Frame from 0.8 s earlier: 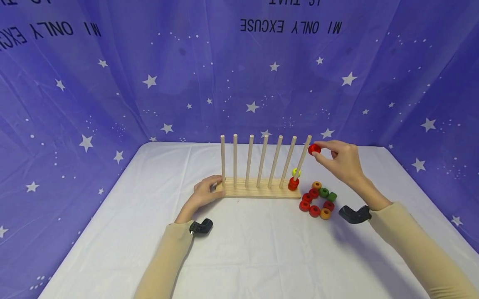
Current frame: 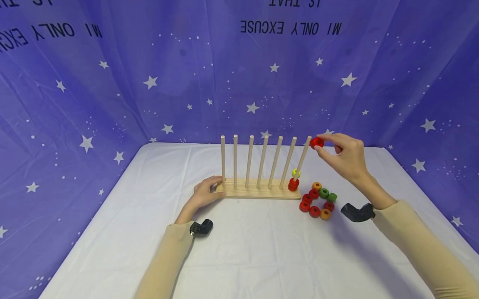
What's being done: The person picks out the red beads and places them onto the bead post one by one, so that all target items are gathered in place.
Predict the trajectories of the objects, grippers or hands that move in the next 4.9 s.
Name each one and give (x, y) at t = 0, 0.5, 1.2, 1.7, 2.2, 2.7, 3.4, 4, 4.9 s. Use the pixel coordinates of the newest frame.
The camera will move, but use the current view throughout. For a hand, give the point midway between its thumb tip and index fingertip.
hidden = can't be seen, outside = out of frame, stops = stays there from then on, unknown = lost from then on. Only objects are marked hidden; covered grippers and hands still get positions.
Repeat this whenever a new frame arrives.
red wooden bead: (317, 143) (318, 139) (311, 136) (309, 137) (308, 140) (308, 144) (305, 150) (303, 158) (298, 171)
right hand: (318, 142) (319, 139) (312, 136) (309, 135) (309, 139) (307, 143) (305, 150) (302, 158) (297, 173)

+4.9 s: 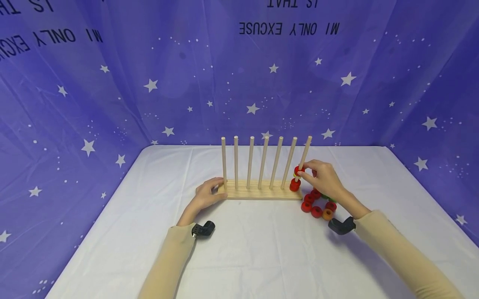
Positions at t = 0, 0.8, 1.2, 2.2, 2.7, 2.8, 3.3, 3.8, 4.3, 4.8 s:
right hand: (298, 173) (297, 179) (298, 180) (310, 184) (316, 190) (317, 191) stops

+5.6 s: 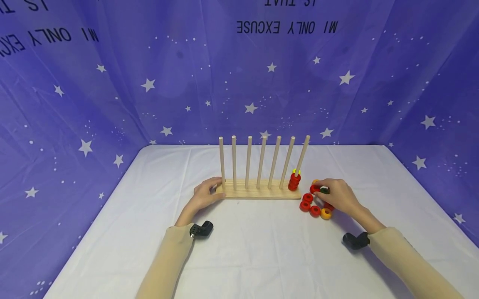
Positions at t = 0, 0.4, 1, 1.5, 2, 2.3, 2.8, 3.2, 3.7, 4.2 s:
red wooden bead: (314, 189) (315, 187) (313, 181) (311, 172) (311, 165) (311, 161) (314, 156) (316, 149) (316, 145) (317, 141)
right hand: (315, 190) (316, 189) (313, 182) (312, 173) (311, 166) (311, 162) (314, 157) (316, 151) (318, 146) (318, 141)

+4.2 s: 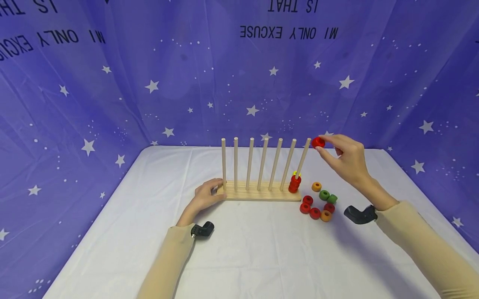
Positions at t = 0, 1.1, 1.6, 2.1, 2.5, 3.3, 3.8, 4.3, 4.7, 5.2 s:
red wooden bead: (318, 143) (313, 137) (309, 138) (308, 140) (308, 142) (306, 149) (305, 151) (303, 155) (302, 158) (300, 163)
right hand: (319, 143) (314, 137) (309, 138) (309, 140) (308, 142) (306, 149) (305, 152) (304, 156) (302, 159) (300, 165)

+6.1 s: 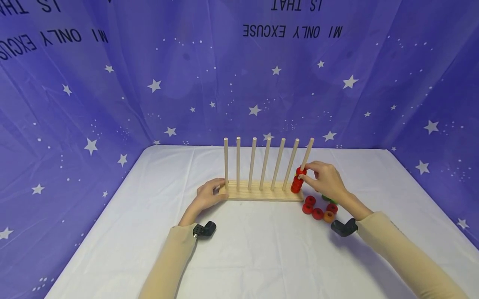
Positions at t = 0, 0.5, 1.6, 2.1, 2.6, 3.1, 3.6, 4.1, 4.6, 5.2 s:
right hand: (301, 173) (300, 176) (308, 181) (312, 184) (313, 189) (313, 193) (312, 199) stops

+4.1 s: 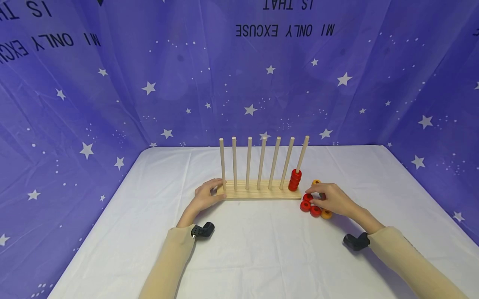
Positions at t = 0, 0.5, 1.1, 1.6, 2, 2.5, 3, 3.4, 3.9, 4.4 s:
red wooden bead: (308, 198) (308, 198) (308, 197) (308, 196) (308, 195) (309, 193) (308, 189) (309, 185) (310, 180) (310, 175)
right hand: (308, 200) (308, 200) (308, 199) (308, 198) (308, 197) (307, 195) (308, 191) (309, 187) (310, 182) (310, 177)

